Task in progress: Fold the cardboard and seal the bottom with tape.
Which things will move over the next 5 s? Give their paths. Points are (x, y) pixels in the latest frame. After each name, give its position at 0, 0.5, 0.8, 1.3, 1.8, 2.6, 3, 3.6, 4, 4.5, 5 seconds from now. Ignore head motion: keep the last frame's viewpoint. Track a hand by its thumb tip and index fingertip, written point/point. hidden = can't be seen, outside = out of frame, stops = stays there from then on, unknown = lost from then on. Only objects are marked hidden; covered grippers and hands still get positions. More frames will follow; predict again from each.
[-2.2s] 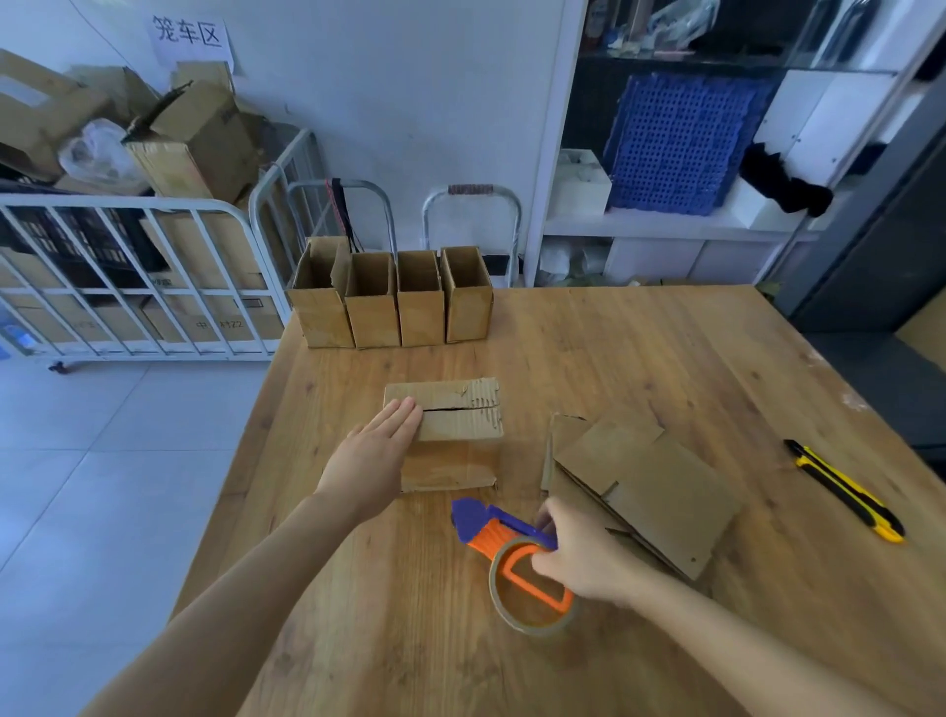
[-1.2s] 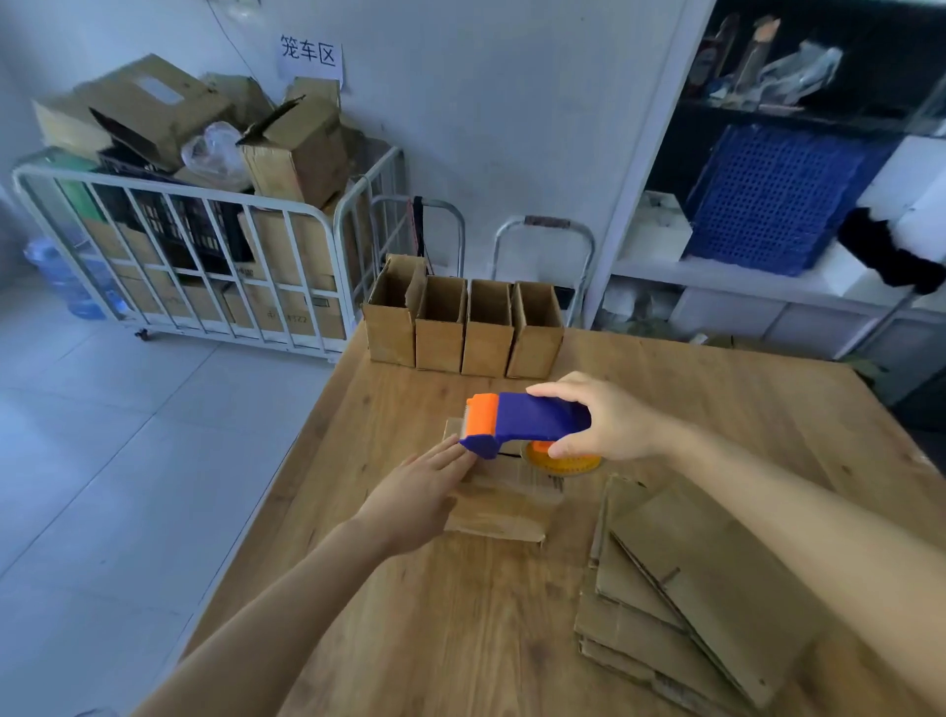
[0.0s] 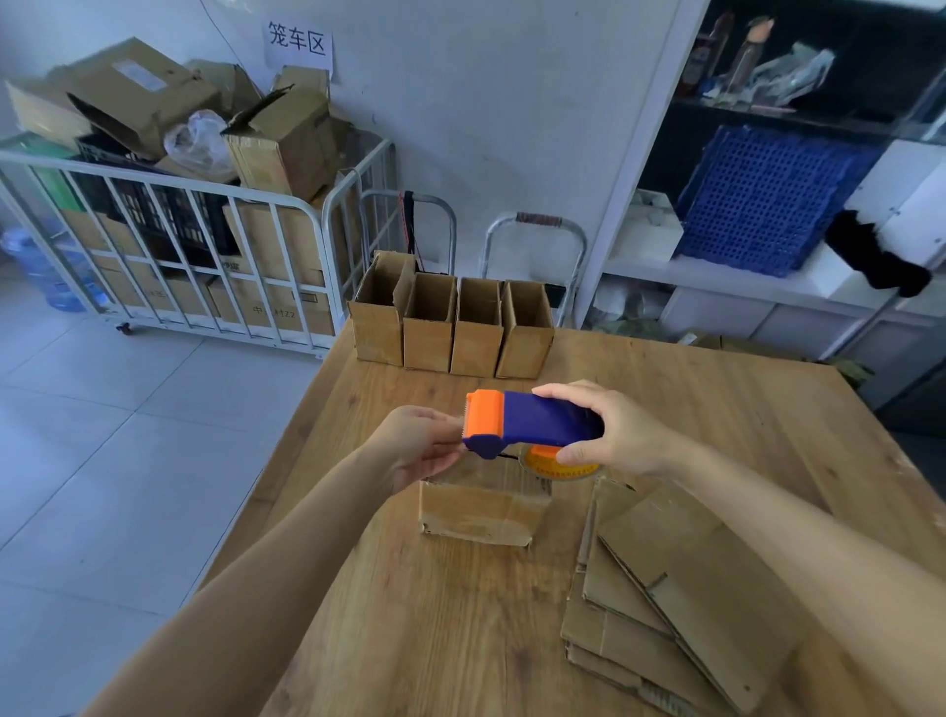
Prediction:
blue and orange tape dispenser: (532, 429) (525, 432) (532, 433) (532, 430) (544, 429) (503, 423) (494, 422) (495, 425) (497, 451) (547, 528) (555, 531)
small worn cardboard box: (483, 498) (483, 498) (483, 498) (483, 498) (483, 498) (483, 498) (483, 498) (490, 494) (470, 512) (427, 539) (440, 545)
left hand: (463, 436)/(466, 432) (454, 435)/(454, 437) (457, 431)/(458, 436) (457, 430)/(460, 439) (443, 432)/(445, 436) (416, 428)/(415, 438) (409, 427)/(410, 441) (442, 500)/(439, 425) (446, 523)/(456, 431) (399, 563)/(417, 462) (456, 600)/(463, 472)
right hand: (550, 458)/(531, 390) (545, 456)/(521, 391) (554, 449)/(529, 389) (556, 449)/(522, 396) (568, 450)/(535, 401) (523, 443)/(486, 396) (516, 445)/(480, 394) (513, 443)/(480, 398) (519, 470)/(481, 420) (560, 543)/(521, 496) (578, 561)/(541, 499)

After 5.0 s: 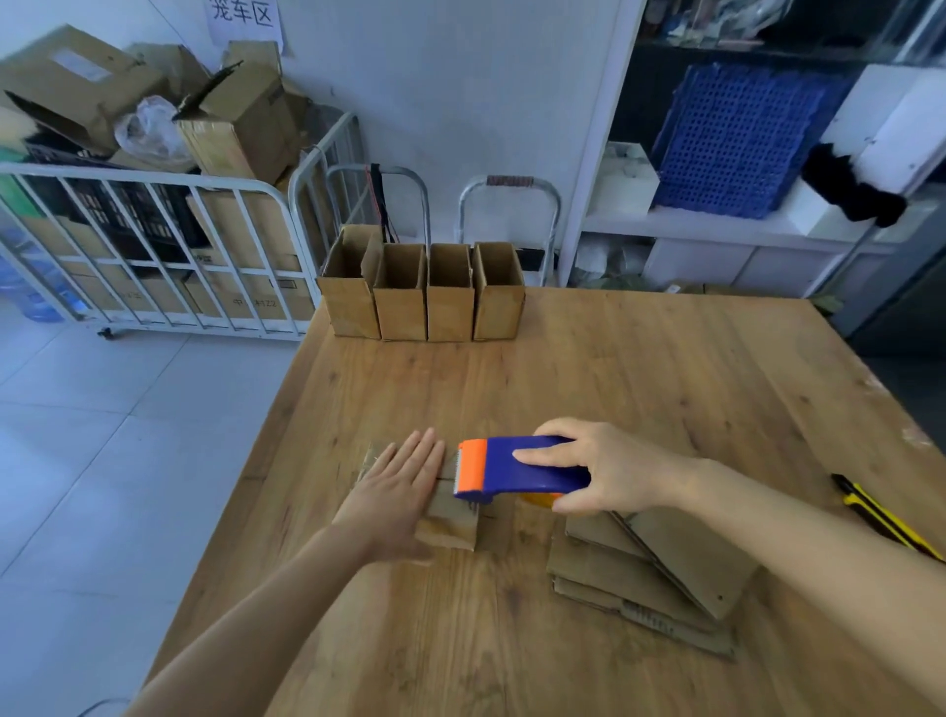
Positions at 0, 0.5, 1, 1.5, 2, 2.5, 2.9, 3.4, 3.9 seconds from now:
blue and orange tape dispenser: (525, 470) (583, 488) (561, 496) (591, 503) (586, 511) (547, 510) (592, 510) (645, 503) (653, 497)
left hand: (443, 547)/(439, 428) (449, 559)/(442, 435) (492, 480)/(452, 438) (496, 481)/(450, 430) (497, 483)/(452, 431) (490, 482)/(448, 435) (488, 486)/(452, 441) (496, 471)/(453, 437) (444, 471)/(399, 465)
right hand: (551, 497)/(512, 444) (612, 519)/(574, 465) (575, 520)/(541, 473) (620, 538)/(584, 478) (604, 535)/(576, 498) (553, 518)/(557, 515) (606, 506)/(596, 477) (651, 494)/(664, 500) (483, 499)/(478, 509)

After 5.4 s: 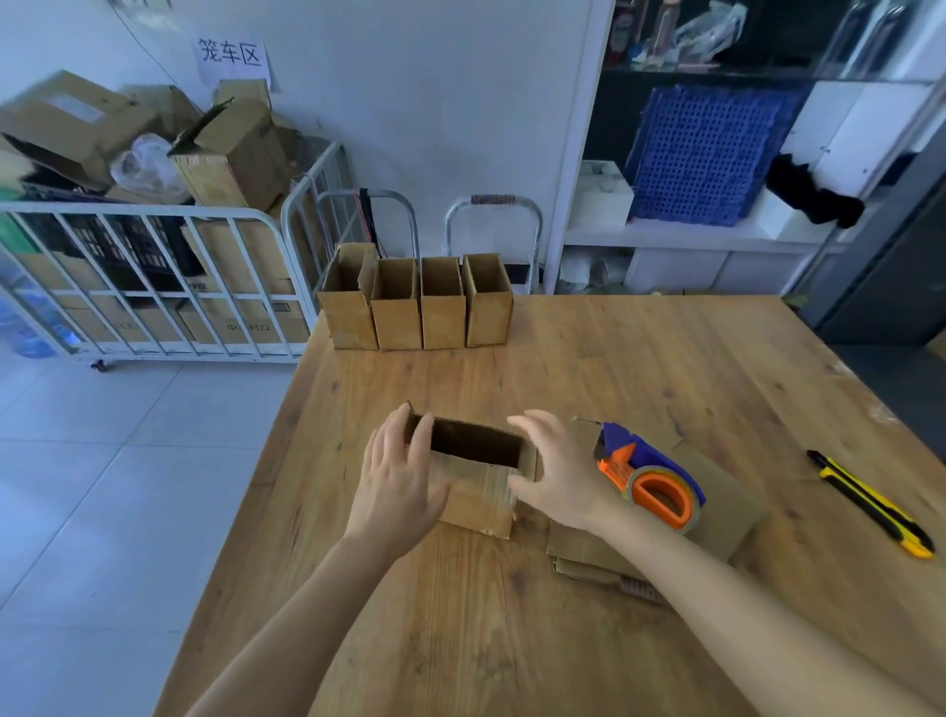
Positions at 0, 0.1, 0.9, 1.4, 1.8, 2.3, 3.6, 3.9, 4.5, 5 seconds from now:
blue and orange tape dispenser: (650, 478) (650, 478) (650, 478) (650, 478) (650, 478) (650, 478) (712, 476) (798, 480) stops
small worn cardboard box: (470, 472) (467, 472) (519, 387) (558, 337) (536, 305) (525, 289) (532, 293) stops
plain brown folding cardboard box: (689, 507) (689, 507) (689, 507) (689, 507) (689, 507) (689, 507) (689, 507) (689, 507) (689, 491) (671, 470)
left hand: (445, 482)/(428, 418) (443, 487)/(433, 422) (463, 414)/(464, 359) (497, 354)/(501, 315) (485, 335)/(489, 302) (476, 347)/(480, 318) (629, 470)/(635, 430) (653, 472)/(652, 432) (673, 467)/(621, 426) (646, 460)/(583, 412)
right hand: (507, 469)/(507, 413) (505, 482)/(500, 415) (520, 401)/(552, 363) (551, 335)/(598, 308) (527, 304)/(565, 287) (511, 298)/(546, 275) (755, 478)/(759, 477) (847, 481)/(838, 484) (762, 496)/(769, 505) (746, 465)/(762, 436)

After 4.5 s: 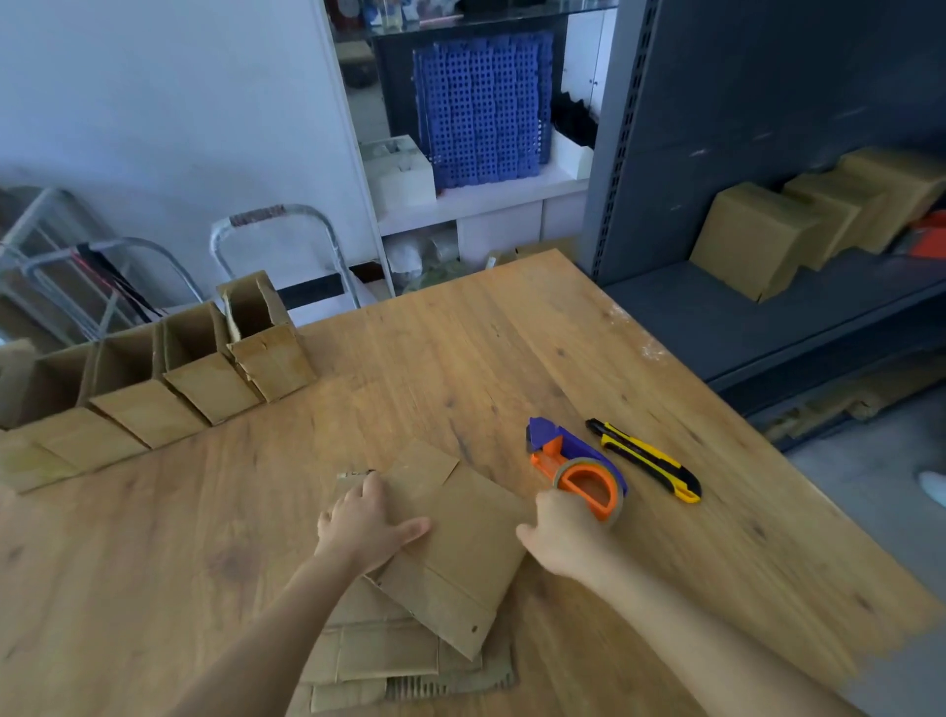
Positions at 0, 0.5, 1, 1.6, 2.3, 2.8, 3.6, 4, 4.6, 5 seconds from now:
plain brown folding cardboard box: (446, 543) (400, 543) (114, 711) outside outside outside outside outside outside outside
left hand: (431, 516)/(380, 478) (377, 536)/(309, 493) (8, 657)/(32, 646) outside outside outside outside/(89, 669) outside/(81, 685) (48, 699)/(17, 640) outside/(88, 686)
right hand: (519, 519)/(531, 523) (482, 502)/(503, 452) (241, 580)/(255, 561) (139, 710)/(179, 614) outside/(140, 619) (136, 617)/(150, 606) (248, 634)/(181, 595) outside/(143, 666) (130, 701)/(143, 594) (168, 704)/(163, 629)

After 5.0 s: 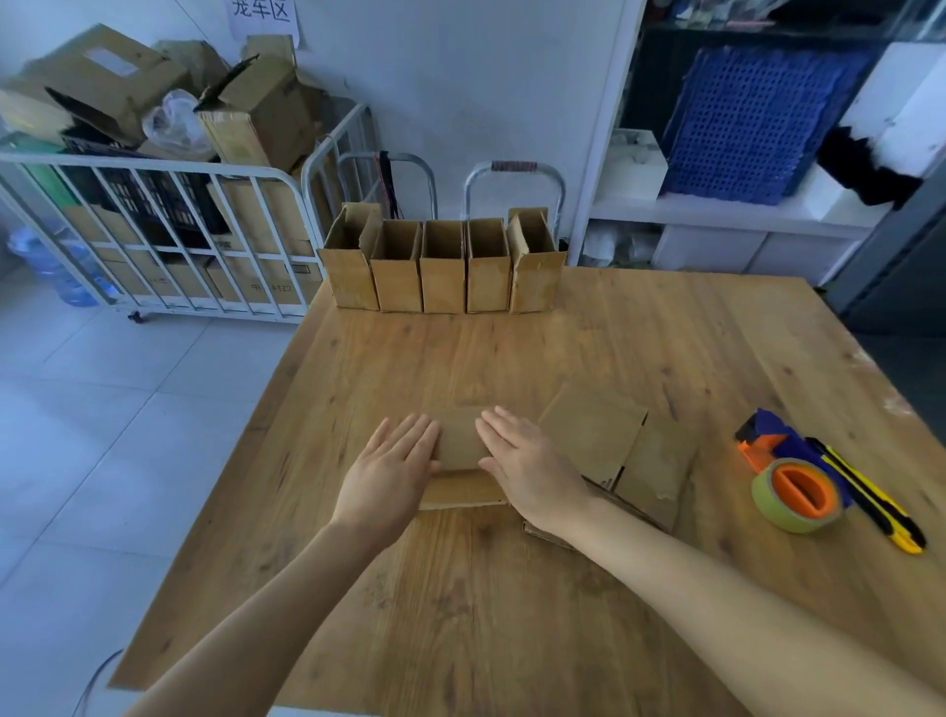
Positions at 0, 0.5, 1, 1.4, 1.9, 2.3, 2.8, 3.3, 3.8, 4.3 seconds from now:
blue and orange tape dispenser: (789, 472) (789, 472) (789, 472) (775, 460) (778, 476) (762, 476) (642, 399) (554, 401) (502, 371) (506, 393)
plain brown folding cardboard box: (458, 457) (484, 457) (501, 450) (513, 450) (613, 407) (624, 430) (514, 438) (464, 451) (460, 455) (432, 462)
left hand: (432, 462)/(429, 427) (462, 459)/(454, 408) (498, 435)/(473, 428) (498, 481)/(513, 385) (587, 432)/(634, 343) (598, 458)/(640, 371) (510, 460)/(546, 368) (454, 518)/(456, 417) (447, 487)/(452, 440) (397, 409)/(415, 388)
right hand: (480, 461)/(481, 416) (497, 458)/(500, 409) (705, 450)/(712, 429) (791, 471)/(801, 455) (826, 480)/(821, 477) (795, 479)/(808, 474) (671, 401)/(663, 383) (576, 399)/(569, 362) (505, 392)/(515, 335) (515, 419)/(511, 357)

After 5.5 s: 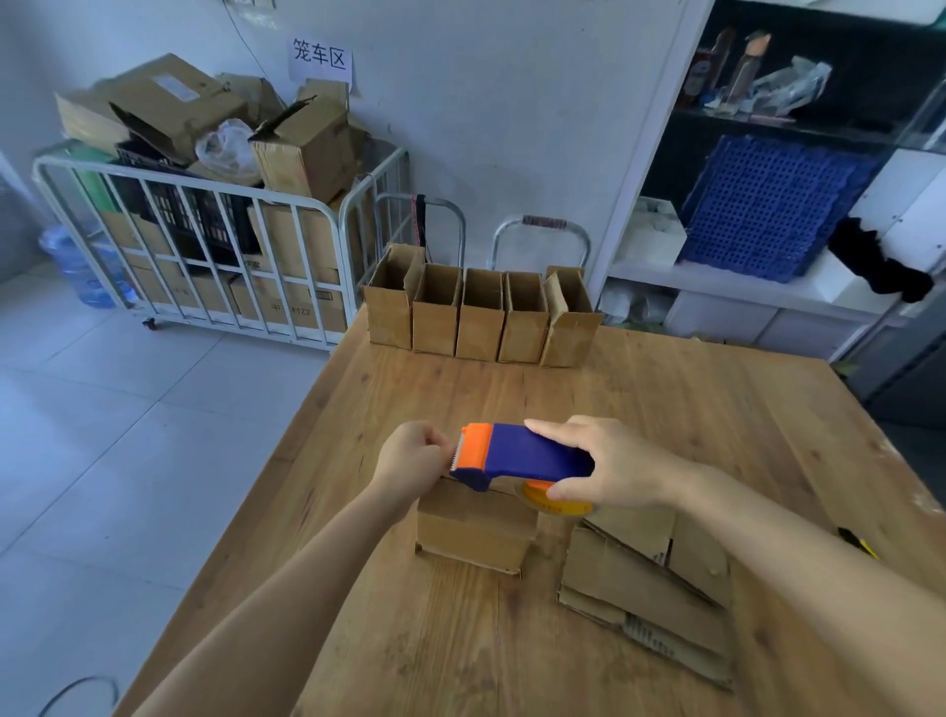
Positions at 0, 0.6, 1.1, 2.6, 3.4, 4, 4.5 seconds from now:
blue and orange tape dispenser: (526, 463) (530, 460) (516, 459) (516, 469) (506, 469) (567, 484) (583, 500)
plain brown folding cardboard box: (477, 522) (477, 522) (477, 522) (477, 522) (479, 528) (501, 514) (513, 518)
left hand: (447, 450)/(450, 455) (420, 452)/(421, 455) (454, 501)/(423, 471) (445, 470)/(447, 470) (476, 524)/(480, 444) (482, 528)/(481, 449) (518, 557)/(522, 439)
right hand: (543, 483)/(523, 414) (542, 476)/(521, 411) (526, 470)/(516, 408) (521, 480)/(518, 414) (510, 468)/(503, 414) (581, 501)/(557, 444) (596, 534)/(576, 467)

